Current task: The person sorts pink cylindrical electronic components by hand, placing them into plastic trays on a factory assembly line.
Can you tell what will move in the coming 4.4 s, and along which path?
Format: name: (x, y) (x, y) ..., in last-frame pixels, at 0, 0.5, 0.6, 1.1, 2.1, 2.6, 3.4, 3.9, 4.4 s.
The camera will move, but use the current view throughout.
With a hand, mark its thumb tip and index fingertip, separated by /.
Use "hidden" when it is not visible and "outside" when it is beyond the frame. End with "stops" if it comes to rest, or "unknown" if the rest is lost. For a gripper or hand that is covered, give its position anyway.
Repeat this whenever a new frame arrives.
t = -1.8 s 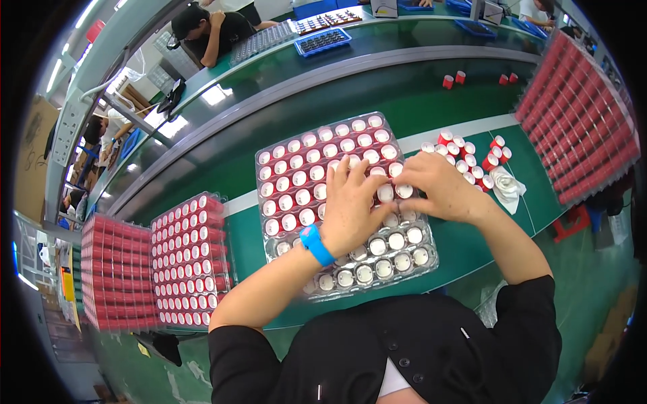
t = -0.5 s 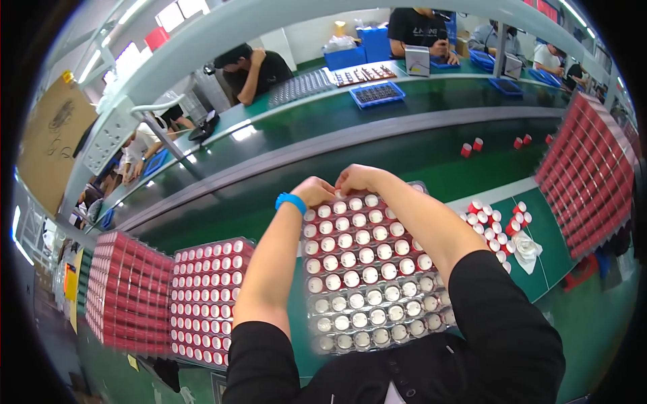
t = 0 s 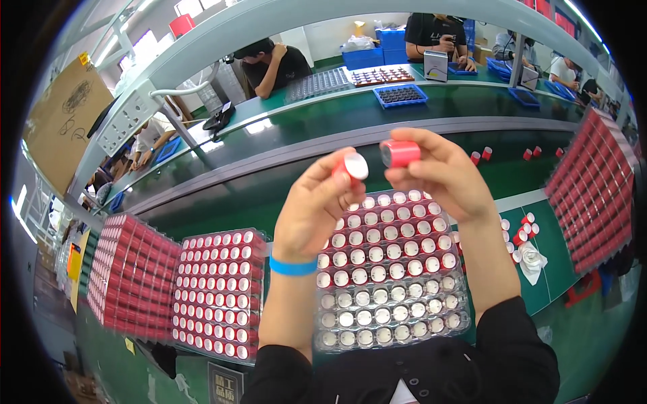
pink cylindrical component: (352, 168) (371, 208) (372, 205) (374, 207) (370, 202) stops
pink cylindrical component: (400, 154) (403, 201) (403, 199) (406, 200) (401, 197) stops
left hand: (343, 175)/(350, 153) (376, 228)/(364, 187) (370, 223)/(361, 184) (370, 217)/(372, 191) (372, 222)/(363, 186) (370, 220)/(362, 186) (368, 216)/(358, 183) (368, 213)/(362, 183) (376, 220)/(364, 185)
right hand: (410, 165)/(392, 136) (415, 216)/(407, 178) (414, 212)/(406, 177) (414, 199)/(403, 181) (407, 215)/(407, 176) (407, 213)/(404, 177) (409, 202)/(405, 166) stops

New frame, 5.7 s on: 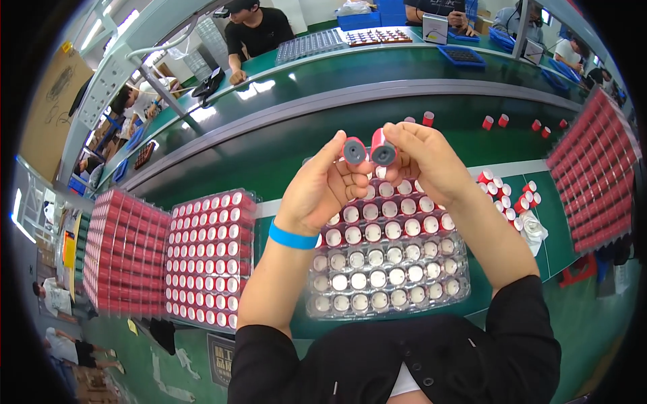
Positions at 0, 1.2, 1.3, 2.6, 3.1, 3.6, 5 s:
pink cylindrical component: (354, 150) (320, 256) (318, 257) (318, 257) (318, 257) (318, 257) hidden
pink cylindrical component: (382, 149) (337, 255) stops
pink cylindrical component: (409, 121) (409, 121) (409, 121) (305, 202) (281, 253) (278, 264) (363, 154)
pink cylindrical component: (428, 119) (428, 119) (428, 119) (371, 226) hidden hidden (393, 147)
left hand: (335, 134)/(356, 149) (320, 266)/(314, 236) (321, 265)/(312, 232) (324, 216)/(310, 188) (294, 259)/(285, 239) (292, 269)/(282, 248) (367, 172)/(357, 138)
right hand: (391, 126)/(386, 146) (346, 253)/(337, 237) (347, 246)/(338, 229) (353, 222)/(355, 222) (336, 253)/(348, 248) (360, 256)/(355, 253) (397, 160)/(389, 128)

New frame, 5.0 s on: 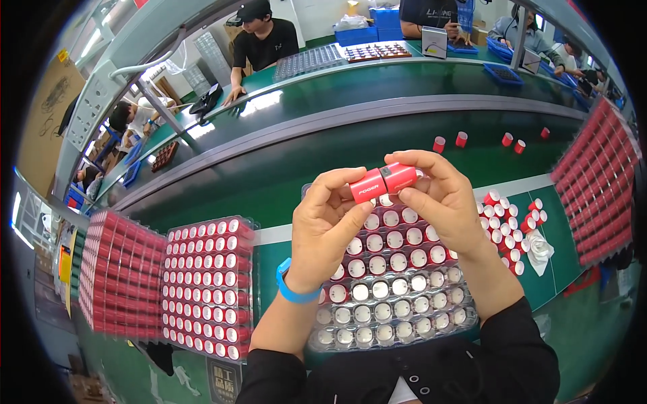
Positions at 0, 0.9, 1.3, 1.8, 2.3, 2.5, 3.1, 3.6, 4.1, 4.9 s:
pink cylindrical component: (368, 187) (370, 187) (371, 184) (372, 183) (370, 183) (371, 183) (370, 184) (368, 187) (365, 188) (360, 214)
pink cylindrical component: (399, 177) (405, 176) (405, 174) (404, 171) (400, 171) (399, 171) (400, 172) (405, 185) (403, 186) (386, 210)
left hand: (373, 208)/(361, 170) (370, 207)/(361, 167) (365, 200)/(354, 161) (371, 203)/(359, 165) (372, 200)/(360, 167) (371, 200)/(360, 167) (376, 203)/(362, 169) (375, 206)/(364, 176) (372, 205)/(368, 186) (338, 194)/(365, 218)
right hand: (405, 194)/(396, 157) (410, 191)/(403, 150) (412, 190)/(403, 155) (413, 184)/(403, 151) (409, 182)/(402, 154) (409, 182)/(401, 155) (405, 185)/(401, 155) (405, 199)/(412, 166) (401, 201)/(405, 184) (390, 184)/(383, 212)

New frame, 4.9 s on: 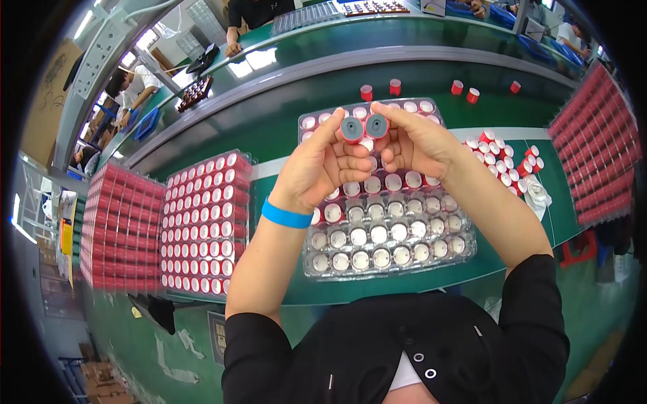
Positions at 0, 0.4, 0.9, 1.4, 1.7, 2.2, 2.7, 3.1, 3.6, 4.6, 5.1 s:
pink cylindrical component: (351, 129) (355, 172) (329, 145) (341, 200) (351, 211) stops
pink cylindrical component: (376, 126) (376, 176) (362, 146) (376, 195) (375, 210) stops
pink cylindrical component: (366, 93) (366, 93) (366, 93) (366, 93) (366, 93) (366, 93) (366, 93) (307, 72) (303, 61) (331, 21) (342, 49)
pink cylindrical component: (395, 87) (395, 87) (395, 87) (395, 87) (395, 87) (352, 93) hidden hidden hidden (382, 88) (382, 90)
left hand: (329, 110)/(356, 134) (334, 147)/(358, 169) (303, 135)/(340, 142) (346, 203)/(339, 186) (355, 224)/(354, 199) (324, 199)/(314, 177) (317, 195)/(309, 176) (306, 187)/(302, 177) (299, 187)/(290, 174) (339, 113)/(343, 90) (359, 126)/(348, 93)
right hand: (379, 101)/(374, 130) (378, 151)/(377, 169) (371, 124)/(362, 157) (377, 198)/(375, 185) (379, 224)/(373, 202) (328, 96)/(347, 93) (341, 104)/(342, 96) (333, 98)/(326, 85) (314, 90)/(311, 82) (392, 99)/(377, 74) (393, 105)/(384, 78)

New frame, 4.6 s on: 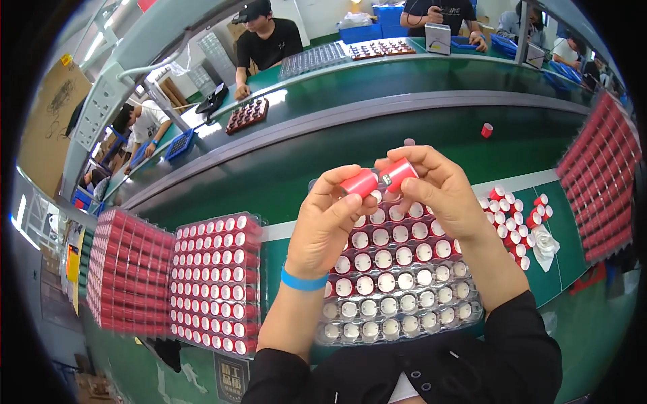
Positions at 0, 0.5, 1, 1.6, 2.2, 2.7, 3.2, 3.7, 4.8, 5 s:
pink cylindrical component: (360, 184) (368, 187) (382, 184) (371, 182) (370, 181) (369, 184) (377, 197) (380, 202) (373, 188) (372, 193)
pink cylindrical component: (398, 174) (398, 177) (405, 174) (399, 170) (401, 170) (399, 170) (400, 191) (395, 198) (400, 175) (400, 184)
left hand: (353, 196)/(356, 165) (373, 207)/(362, 172) (378, 207)/(367, 172) (371, 202)/(358, 166) (364, 195)/(355, 163) (376, 202)/(363, 167) (386, 213)/(378, 183) (390, 216)/(383, 190) (353, 184)/(370, 173) (346, 180)/(369, 181)
right hand: (407, 181)/(392, 150) (408, 187)/(400, 155) (415, 169)/(402, 155) (408, 183)/(398, 148) (407, 184)/(398, 147) (409, 181)/(403, 155) (397, 208)/(404, 173) (392, 215)/(396, 180) (411, 169)/(394, 156) (414, 166)/(402, 172)

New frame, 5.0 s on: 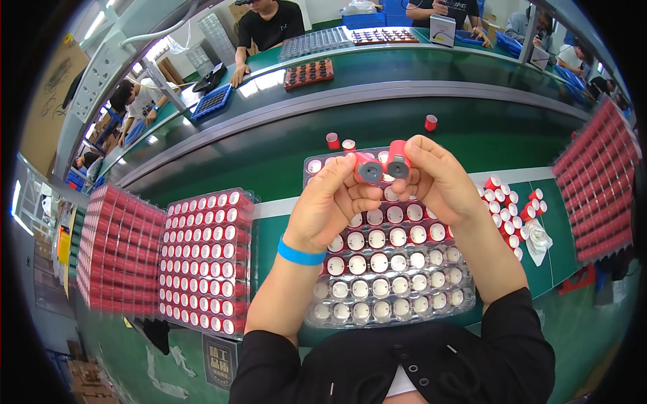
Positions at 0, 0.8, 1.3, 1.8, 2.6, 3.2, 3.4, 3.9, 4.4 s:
pink cylindrical component: (369, 169) (391, 256) (402, 256) stops
pink cylindrical component: (398, 162) (419, 256) stops
pink cylindrical component: (333, 140) (333, 140) (333, 140) (333, 140) (302, 133) (392, 139) (387, 145) (373, 159) (377, 160)
pink cylindrical component: (431, 122) (431, 122) (431, 122) (431, 122) (463, 148) (420, 164) (427, 163) (423, 139) (402, 146)
left hand: (343, 156)/(366, 158) (392, 265)/(390, 235) (400, 265)/(401, 244) (300, 143)/(290, 127) (304, 138)/(297, 133) (395, 173)/(397, 142) (400, 185)/(406, 139) (364, 169)/(366, 141) (373, 170)/(373, 149)
right hand: (412, 145)/(400, 151) (423, 266)/(412, 238) (430, 265)/(422, 246) (418, 143)/(417, 123) (459, 152)/(457, 140) (407, 166)/(403, 123) (416, 150)/(395, 128) (436, 147)/(415, 124) (416, 153)/(405, 131)

